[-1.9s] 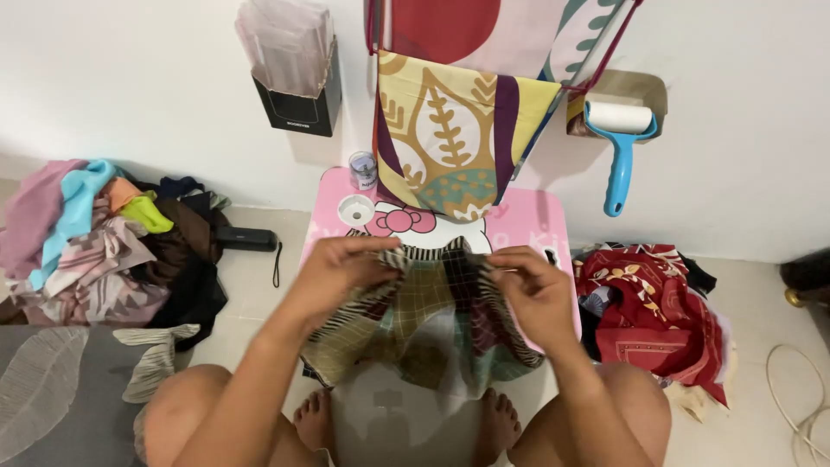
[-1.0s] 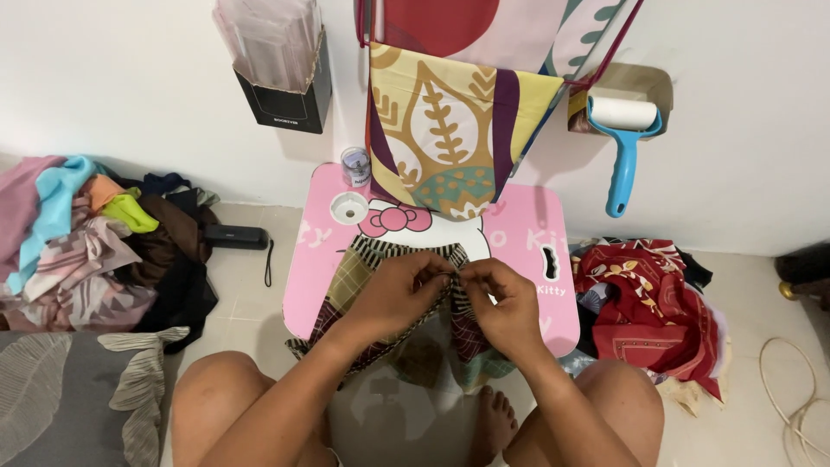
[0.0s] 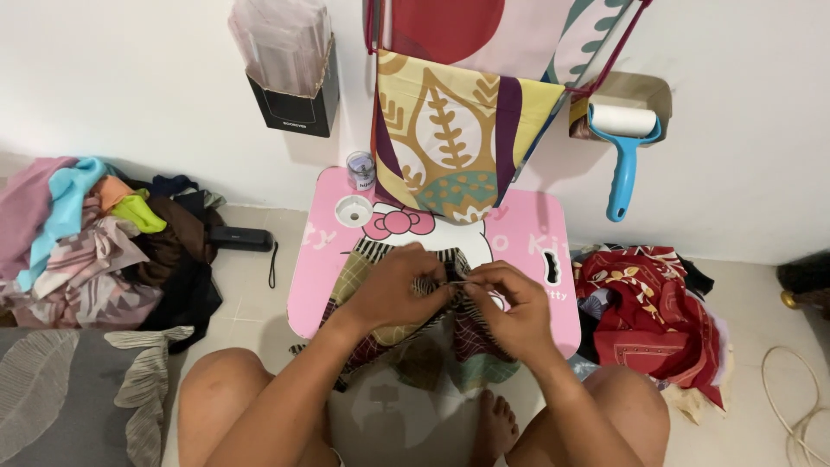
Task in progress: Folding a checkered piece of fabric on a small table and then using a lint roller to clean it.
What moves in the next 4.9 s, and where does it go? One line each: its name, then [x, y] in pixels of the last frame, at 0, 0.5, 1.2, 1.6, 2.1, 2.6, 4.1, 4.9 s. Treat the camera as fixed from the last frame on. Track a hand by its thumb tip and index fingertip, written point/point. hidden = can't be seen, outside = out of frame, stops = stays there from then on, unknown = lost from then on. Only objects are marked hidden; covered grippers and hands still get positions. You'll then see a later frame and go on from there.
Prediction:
checkered fabric with striped border: [415, 324] [448, 333] [446, 334] [425, 320] [430, 320] [414, 320] [445, 331] [414, 350]
left hand: [443, 287]/[436, 289] [418, 303]/[399, 311] [292, 261]/[287, 261] [263, 239]/[244, 250] [259, 254]/[263, 230] [224, 249]/[227, 221] [272, 262]/[274, 252] [71, 247]/[64, 247]
right hand: [467, 290]/[468, 282] [600, 286]/[603, 285] [710, 273]/[715, 268] [658, 280]/[661, 271] [677, 270]/[681, 264] [666, 284]/[673, 276] [685, 264]/[692, 258] [758, 310]/[767, 299]

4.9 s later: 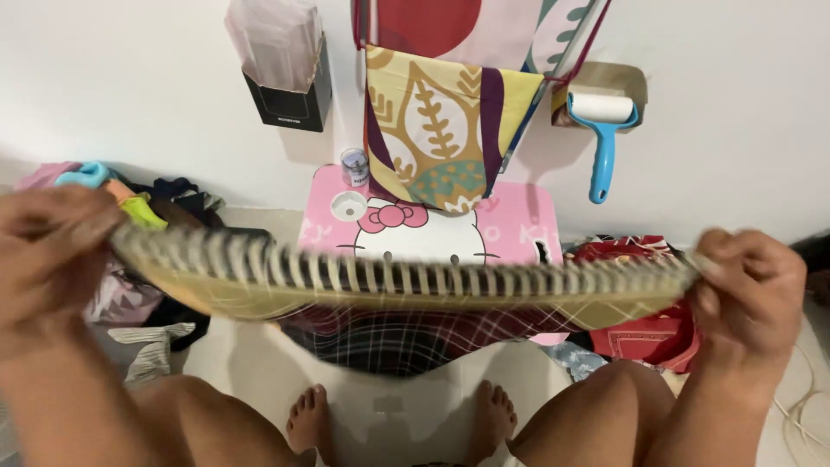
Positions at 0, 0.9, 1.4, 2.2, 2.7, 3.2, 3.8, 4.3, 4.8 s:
checkered fabric with striped border: [402, 309] [378, 266] [393, 288] [406, 285] [404, 291] [390, 283] [382, 275] stops
left hand: [95, 224]/[90, 222] [160, 192]/[154, 184] [388, 216]/[367, 162] [448, 213]/[452, 202] [435, 202]/[437, 192] [398, 179]/[396, 171] [358, 157]/[356, 152] [348, 156]/[348, 150] [343, 156]/[343, 151]
right hand: [713, 267]/[718, 255] [610, 204]/[613, 193] [488, 218]/[483, 206] [460, 235]/[471, 223] [476, 293]/[479, 284] [481, 323]/[483, 319] [489, 346]/[491, 346] [482, 348]/[482, 345] [490, 348]/[490, 350]

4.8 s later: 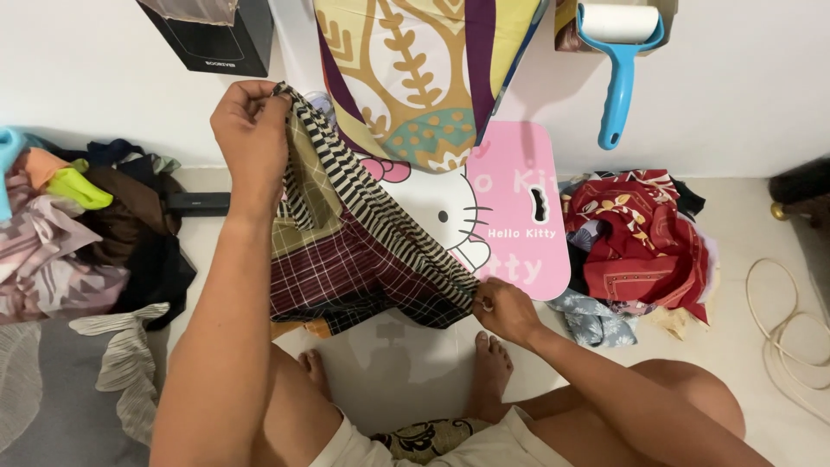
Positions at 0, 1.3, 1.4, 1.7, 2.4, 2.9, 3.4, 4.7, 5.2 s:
checkered fabric with striped border: [353, 240] [356, 240] [355, 239] [349, 241] [346, 250] [325, 265] [339, 302] [387, 290] [383, 286]
left hand: [282, 98]/[281, 91] [272, 98]/[270, 91] [266, 98]/[267, 91] [248, 98]/[248, 90] [127, 111]/[115, 97] [6, 190]/outside outside [127, 243]/[132, 199] [128, 232]/[134, 213]
right hand: [481, 307]/[482, 308] [493, 293]/[491, 286] [492, 295]/[493, 289] [497, 296]/[496, 290] [549, 254]/[542, 246] [596, 248]/[602, 229] [637, 261]/[640, 250] [653, 196]/[660, 184] [639, 208]/[652, 187]

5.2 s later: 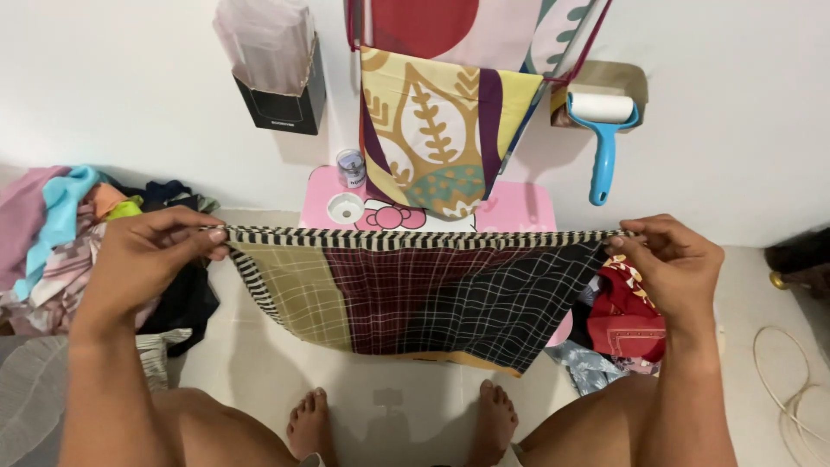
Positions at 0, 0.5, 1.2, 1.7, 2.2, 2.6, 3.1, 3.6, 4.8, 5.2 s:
checkered fabric with striped border: [409, 296] [405, 291] [420, 303] [411, 301] [420, 306] [412, 322] [420, 363] [414, 319] [410, 291] [411, 290]
left hand: [212, 240]/[219, 226] [201, 230]/[208, 221] [230, 257]/[238, 242] [211, 250]/[215, 242] [224, 259]/[234, 246] [212, 307]/[228, 284] [161, 364]/[159, 336] [301, 238]/[302, 232] [304, 234]/[304, 225] [306, 225]/[305, 220]
right hand: [619, 243]/[627, 226] [620, 248]/[620, 237] [640, 232]/[645, 222] [633, 236]/[634, 225] [635, 232]/[637, 219] [617, 289]/[611, 284] [707, 343]/[720, 331] [527, 246]/[532, 245] [516, 248]/[518, 246] [520, 237]/[521, 234]

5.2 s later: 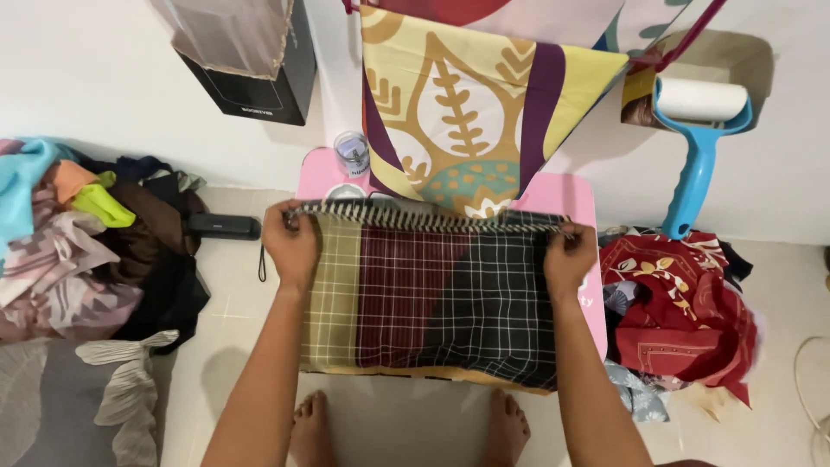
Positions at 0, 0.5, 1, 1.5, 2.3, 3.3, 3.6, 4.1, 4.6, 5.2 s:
checkered fabric with striped border: [428, 296] [429, 295] [429, 303] [422, 312] [425, 315] [432, 310] stops
left hand: [302, 215]/[300, 209] [300, 238]/[301, 228] [290, 240]/[291, 233] [284, 300]/[286, 292] [284, 311]/[289, 305] [297, 254]/[297, 233] [310, 282]/[319, 254] [305, 270]/[317, 255] stops
right hand: [561, 233]/[564, 230] [557, 261]/[562, 259] [578, 264]/[581, 266] [561, 316]/[563, 318] [559, 329]/[557, 326] [557, 273]/[572, 253] [529, 298]/[526, 270] [543, 288]/[527, 265] stops

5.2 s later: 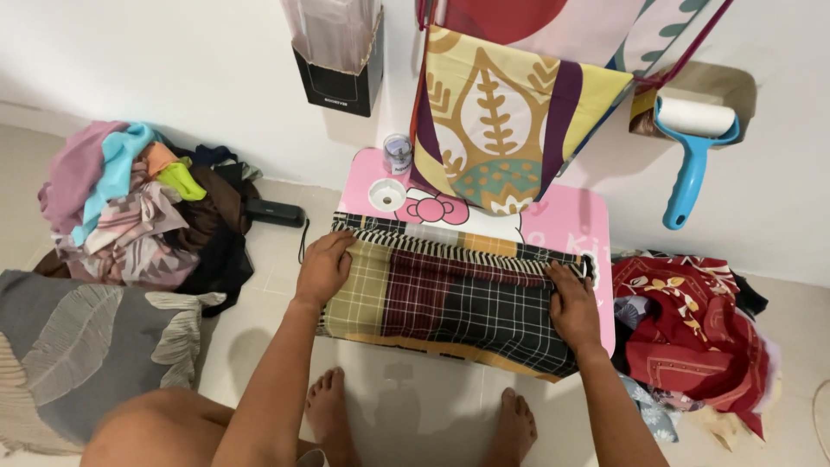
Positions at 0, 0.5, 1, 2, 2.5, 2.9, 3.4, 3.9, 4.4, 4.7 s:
checkered fabric with striped border: [454, 296] [453, 301] [453, 303] [454, 300] [454, 302] [454, 303] [454, 298] [458, 287] [458, 270] [457, 275]
left hand: [345, 253]/[356, 241] [344, 259]/[356, 247] [344, 260]/[355, 249] [344, 261]/[356, 250] [344, 260]/[356, 249] [342, 261]/[355, 249] [347, 229]/[352, 222] [358, 199]/[358, 191] [394, 226]/[384, 196] [394, 233]/[381, 204]
right hand: [558, 295]/[545, 269] [560, 299]/[546, 272] [560, 302]/[546, 274] [558, 301]/[546, 274] [560, 302]/[546, 274] [558, 301]/[546, 274] [570, 268]/[557, 256] [565, 236]/[567, 228] [532, 245]/[544, 221] [516, 254]/[530, 231]

